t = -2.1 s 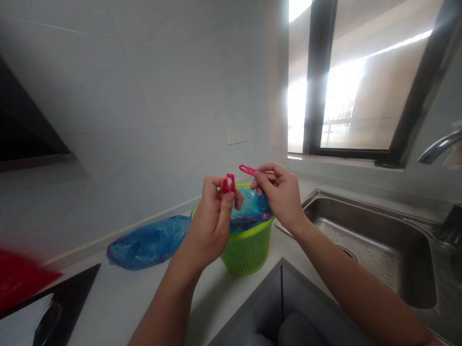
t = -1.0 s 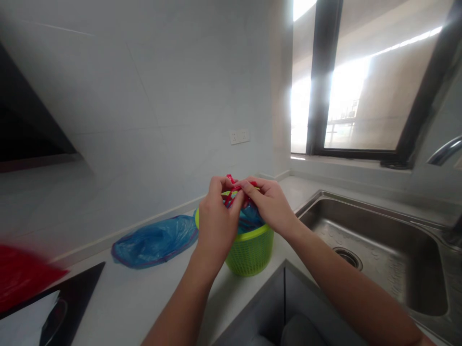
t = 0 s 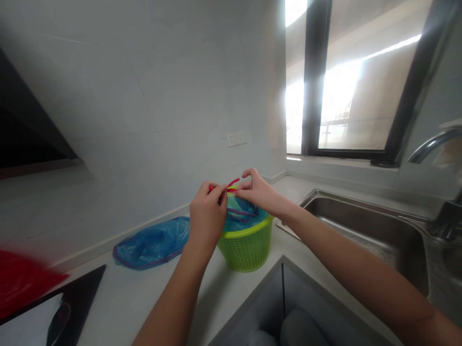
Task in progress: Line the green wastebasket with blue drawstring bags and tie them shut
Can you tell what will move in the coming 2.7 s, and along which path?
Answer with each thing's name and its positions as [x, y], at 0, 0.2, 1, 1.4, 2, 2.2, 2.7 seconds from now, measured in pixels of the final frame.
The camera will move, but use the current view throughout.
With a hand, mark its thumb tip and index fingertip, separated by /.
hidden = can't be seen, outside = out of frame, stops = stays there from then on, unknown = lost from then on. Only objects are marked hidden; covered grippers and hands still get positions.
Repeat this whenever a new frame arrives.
left hand: [226, 191]/[231, 189] [230, 192]/[234, 192] [204, 189]/[209, 186] [192, 189]/[192, 186] [219, 198]/[206, 184] [203, 204]/[193, 203] [230, 174]/[227, 177]
right hand: [236, 194]/[239, 179] [242, 191]/[238, 193] [267, 189]/[272, 204] [283, 179]/[287, 195] [254, 179]/[255, 187] [251, 180]/[248, 185] [243, 183]/[234, 178]

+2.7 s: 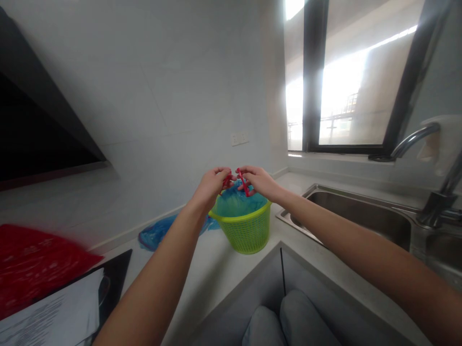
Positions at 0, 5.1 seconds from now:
blue drawstring bag: [239, 203] [210, 220]
blue drawstring bag: [160, 233] [167, 172]
left hand: [231, 171]/[230, 173] [157, 125]/[165, 126]
right hand: [243, 178]/[235, 173] [274, 197]/[274, 192]

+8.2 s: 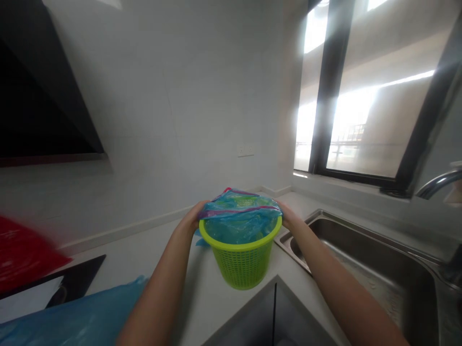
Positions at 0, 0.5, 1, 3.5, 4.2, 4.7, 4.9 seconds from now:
right hand: [266, 204]/[266, 205] [268, 216]/[269, 215] [268, 217]/[271, 219] [278, 211]/[280, 211] [282, 205]/[282, 220] [293, 206]/[294, 213] [298, 209]/[300, 214]

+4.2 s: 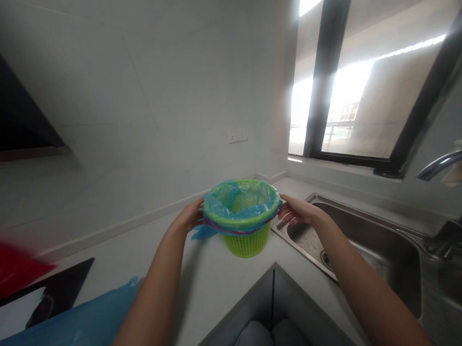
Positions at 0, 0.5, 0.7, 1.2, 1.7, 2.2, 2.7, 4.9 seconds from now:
right hand: [278, 193]/[278, 210] [289, 194]/[290, 200] [294, 196]/[295, 201] [279, 196]/[279, 207] [278, 193]/[281, 194] [274, 189]/[279, 192] [268, 191]/[272, 190] [263, 212]/[263, 215]

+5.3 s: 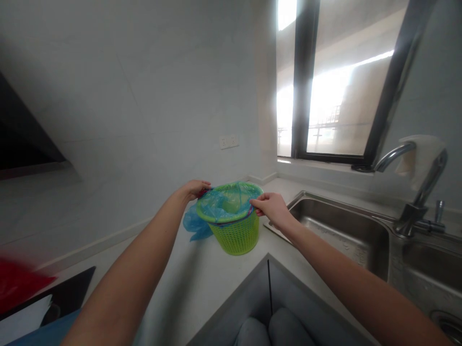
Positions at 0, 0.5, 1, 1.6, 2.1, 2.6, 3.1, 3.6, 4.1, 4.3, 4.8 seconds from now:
blue drawstring bag: [229, 204] [233, 204] [235, 206] [234, 204] [235, 207] [231, 206] [231, 208] [231, 208] [224, 212] [228, 210] [232, 207]
left hand: [216, 189]/[210, 185] [206, 186]/[203, 183] [205, 218]/[205, 223] [198, 211]/[197, 212] [205, 213]/[203, 210] [200, 210]/[196, 208] [207, 211]/[201, 217] [203, 215]/[199, 218] [208, 217]/[205, 220] [200, 209]/[200, 220] [219, 203]/[218, 204]
right hand: [252, 203]/[254, 206] [266, 186]/[265, 192] [256, 196]/[261, 197] [257, 188]/[261, 188] [255, 194]/[250, 191] [259, 181]/[257, 182] [258, 208]/[257, 215] [256, 212]/[258, 217] [241, 193]/[245, 193] [254, 181]/[263, 187] [265, 177]/[274, 188]

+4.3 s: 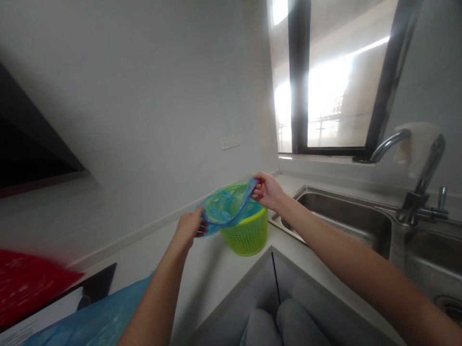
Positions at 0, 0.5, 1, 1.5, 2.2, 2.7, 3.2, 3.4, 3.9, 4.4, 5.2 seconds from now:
left hand: [204, 207]/[205, 217] [222, 200]/[221, 201] unknown
right hand: [252, 178]/[261, 183] [262, 173]/[271, 183] [256, 172]/[268, 182] [266, 170]/[270, 173] [257, 174]/[262, 180] [270, 168]/[275, 169] [273, 168]/[275, 165] [272, 168]/[274, 169] [267, 172]/[271, 171] [268, 179]/[272, 179] [267, 172]/[270, 174]

